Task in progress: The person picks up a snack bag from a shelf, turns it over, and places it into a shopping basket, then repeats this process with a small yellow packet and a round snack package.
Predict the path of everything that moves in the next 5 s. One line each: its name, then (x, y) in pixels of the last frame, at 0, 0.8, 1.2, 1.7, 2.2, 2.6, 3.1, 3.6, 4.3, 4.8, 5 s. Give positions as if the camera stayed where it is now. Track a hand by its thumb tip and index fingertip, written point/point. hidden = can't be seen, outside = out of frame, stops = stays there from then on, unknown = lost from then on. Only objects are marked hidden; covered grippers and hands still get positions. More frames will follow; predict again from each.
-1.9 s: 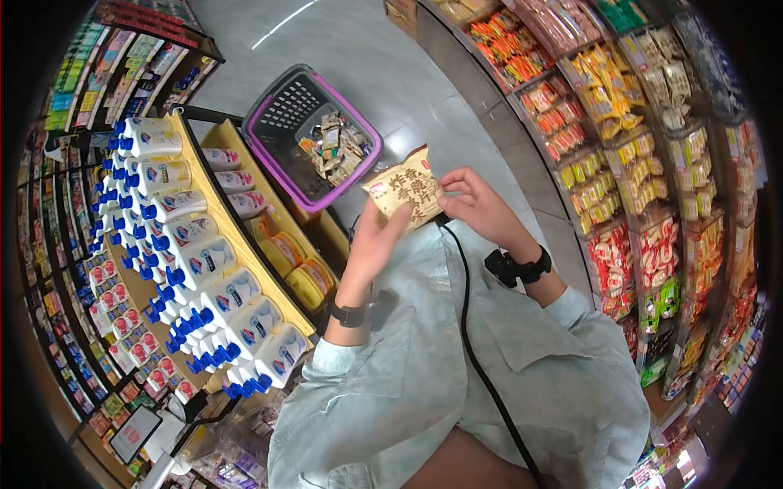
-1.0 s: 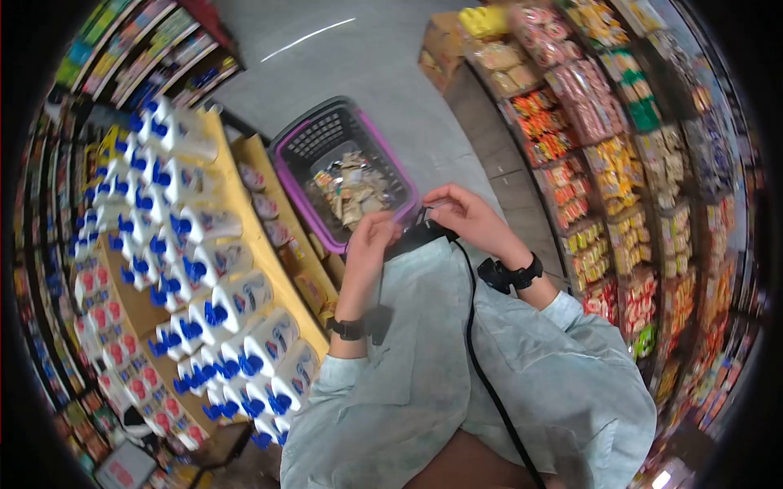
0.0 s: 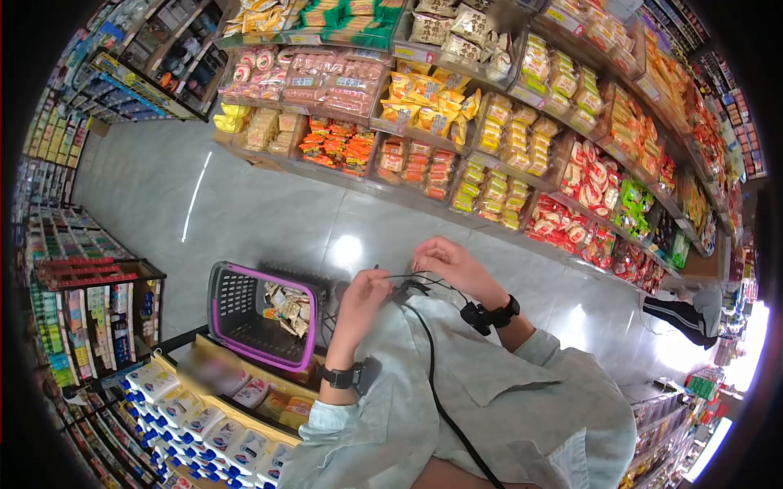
beige snack bag with brown lettering: (472, 24) (472, 24) (472, 24) (472, 24) (463, 28) (421, 46) (328, 177) (305, 251) (436, 348) (406, 386) (349, 402)
left hand: (385, 283)/(386, 275) (311, 219)/(319, 215) (353, 172)/(357, 170) (453, 42)/(452, 31) (463, 32)/(453, 22) (410, 47)/(401, 32) (310, 191)/(308, 169) (274, 237)/(284, 236) (404, 332)/(413, 339) (375, 392)/(380, 387) (336, 422)/(331, 406)
right hand: (422, 260)/(418, 254) (366, 185)/(363, 180) (412, 124)/(410, 120) (484, 31)/(488, 28) (473, 36)/(484, 38) (441, 45)/(447, 41) (342, 178)/(344, 161) (321, 253)/(321, 234) (443, 312)/(443, 324) (393, 363)/(392, 369) (332, 386)/(337, 385)

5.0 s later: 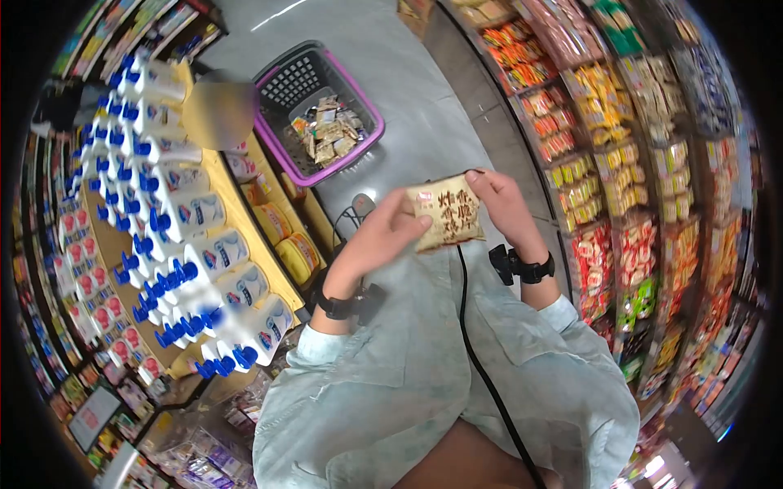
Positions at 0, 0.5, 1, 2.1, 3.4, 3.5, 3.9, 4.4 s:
beige snack bag with brown lettering: (445, 213) (335, 144) (301, 64) hidden hidden hidden hidden hidden
left hand: (428, 219)/(426, 201) (324, 158)/(326, 149) (289, 90)/(293, 92) (358, 155)/(363, 149) (542, 127)/(544, 134) (533, 114)/(533, 120) (516, 49)/(511, 55) (578, 60)/(571, 59)
right hand: (468, 176)/(455, 185) (362, 147)/(362, 132) (336, 53)/(329, 50) (405, 132)/(401, 128) (589, 137)/(584, 138) (586, 133)/(581, 134) (596, 108)/(591, 107) (631, 117)/(628, 116)

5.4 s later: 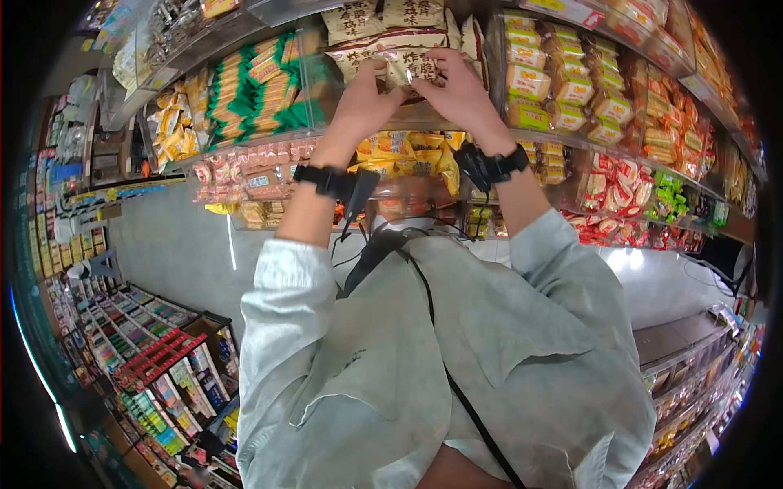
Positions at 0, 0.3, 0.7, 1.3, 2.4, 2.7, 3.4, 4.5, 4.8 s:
beige snack bag with brown lettering: (409, 67) (367, 185) (336, 311) (336, 363) (419, 401) (390, 421) (323, 431) hidden hidden
left hand: (403, 92)/(378, 71) (363, 195)/(335, 163) (335, 315)/(342, 294) (326, 351)/(342, 346) (406, 401)/(414, 386) (380, 422)/(386, 409) (332, 436)/(329, 426) (332, 431)/(332, 423) (344, 428)/(344, 420)
right hand: (417, 82)/(437, 53) (397, 184)/(401, 138) (352, 307)/(352, 275) (343, 369)/(335, 340) (432, 408)/(405, 384) (396, 422)/(373, 405) (329, 433)/(317, 423) (335, 429)/(329, 420) (364, 427)/(359, 416)

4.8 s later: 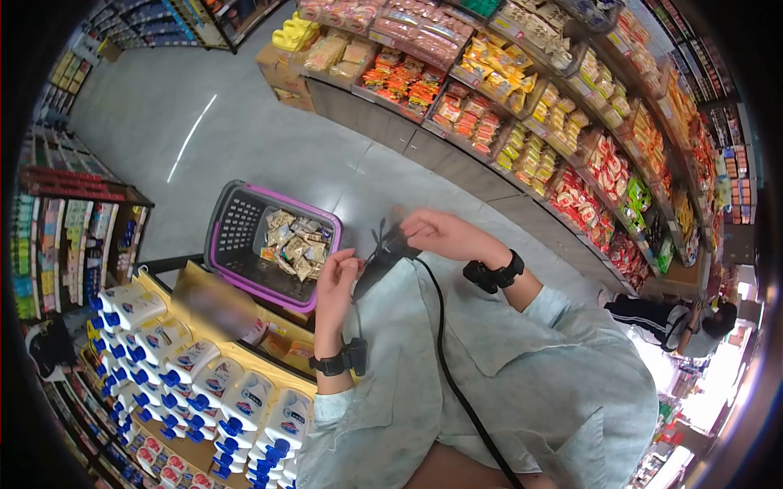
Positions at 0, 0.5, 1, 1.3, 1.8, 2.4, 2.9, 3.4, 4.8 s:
small yellow snack packet: hidden hidden (498, 88) (498, 88) (498, 88) (498, 88) (498, 88) (494, 78) (431, 122)
left hand: (352, 261)/(353, 252) (447, 214)/(443, 207) (503, 174)/(499, 166) (492, 137)/(490, 135) (453, 107)/(454, 107) (483, 100)/(481, 101) (498, 79)/(493, 75) (494, 67)/(477, 61) (443, 110)/(424, 118)
right hand: (411, 242)/(403, 229) (483, 204)/(470, 194) (531, 158)/(525, 152) (519, 139)/(513, 133) (494, 115)/(489, 108) (524, 116)/(519, 111) (514, 85)/(512, 83) (500, 69)/(503, 72) (461, 121)/(455, 115)

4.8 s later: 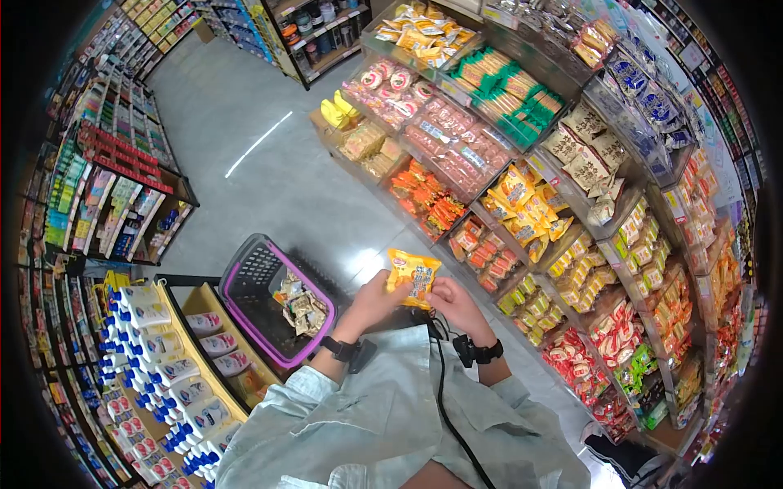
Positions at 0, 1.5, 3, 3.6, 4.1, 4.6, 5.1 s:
round pink-and-white snack package: hidden hidden hidden hidden (350, 92) (310, 73) (256, 102)
left hand: (408, 285)/(396, 280) (285, 244)/(287, 243) (258, 122)/(264, 125) (322, 89)/(330, 87) (341, 94)/(350, 88) (308, 68)/(312, 70) (260, 87)/(260, 90)
right hand: (428, 297)/(427, 285) (283, 198)/(279, 194) (304, 124)/(312, 124) (352, 93)/(362, 89) (349, 91)/(353, 88) (310, 75)/(315, 72) (253, 106)/(262, 110)

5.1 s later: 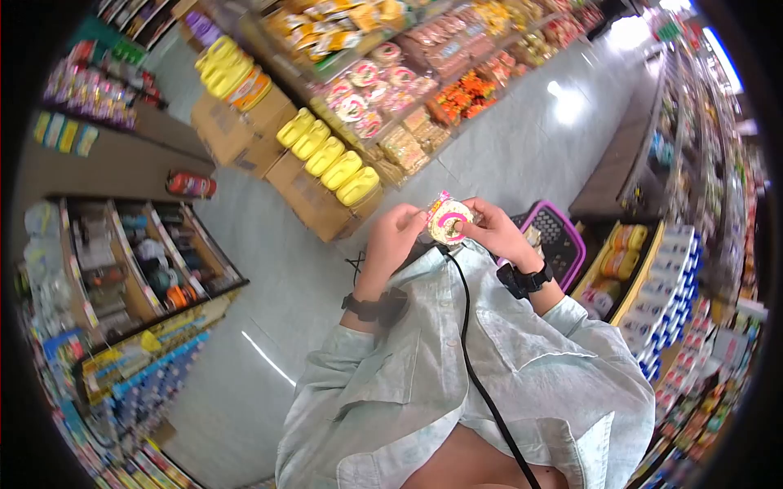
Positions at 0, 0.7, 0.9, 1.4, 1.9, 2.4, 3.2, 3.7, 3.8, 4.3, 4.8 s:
round pink-and-white snack package: (449, 221) (575, 300) (585, 303) hidden hidden hidden hidden hidden hidden hidden hidden
round pink-and-white snack package: hidden hidden hidden hidden hidden hidden (402, 89) (407, 83) (409, 81) (420, 147) (458, 197)
left hand: (424, 216)/(423, 220) (565, 303)/(564, 288) (565, 308)/(564, 297) (547, 297)/(544, 287) (459, 225)/(458, 216) (397, 183)/(397, 179) (407, 110)/(388, 101) (400, 92)/(396, 92) (400, 89)/(396, 90) (399, 144)/(395, 139) (441, 200)/(428, 170)
right hand: (457, 225)/(455, 213) (583, 309)/(587, 298) (590, 316)/(595, 307) (576, 296)/(574, 289) (498, 234)/(494, 226) (454, 183)/(450, 178) (422, 85)/(410, 82) (426, 83)/(417, 80) (426, 85)/(418, 79) (425, 158)/(423, 148) (466, 202)/(467, 187)

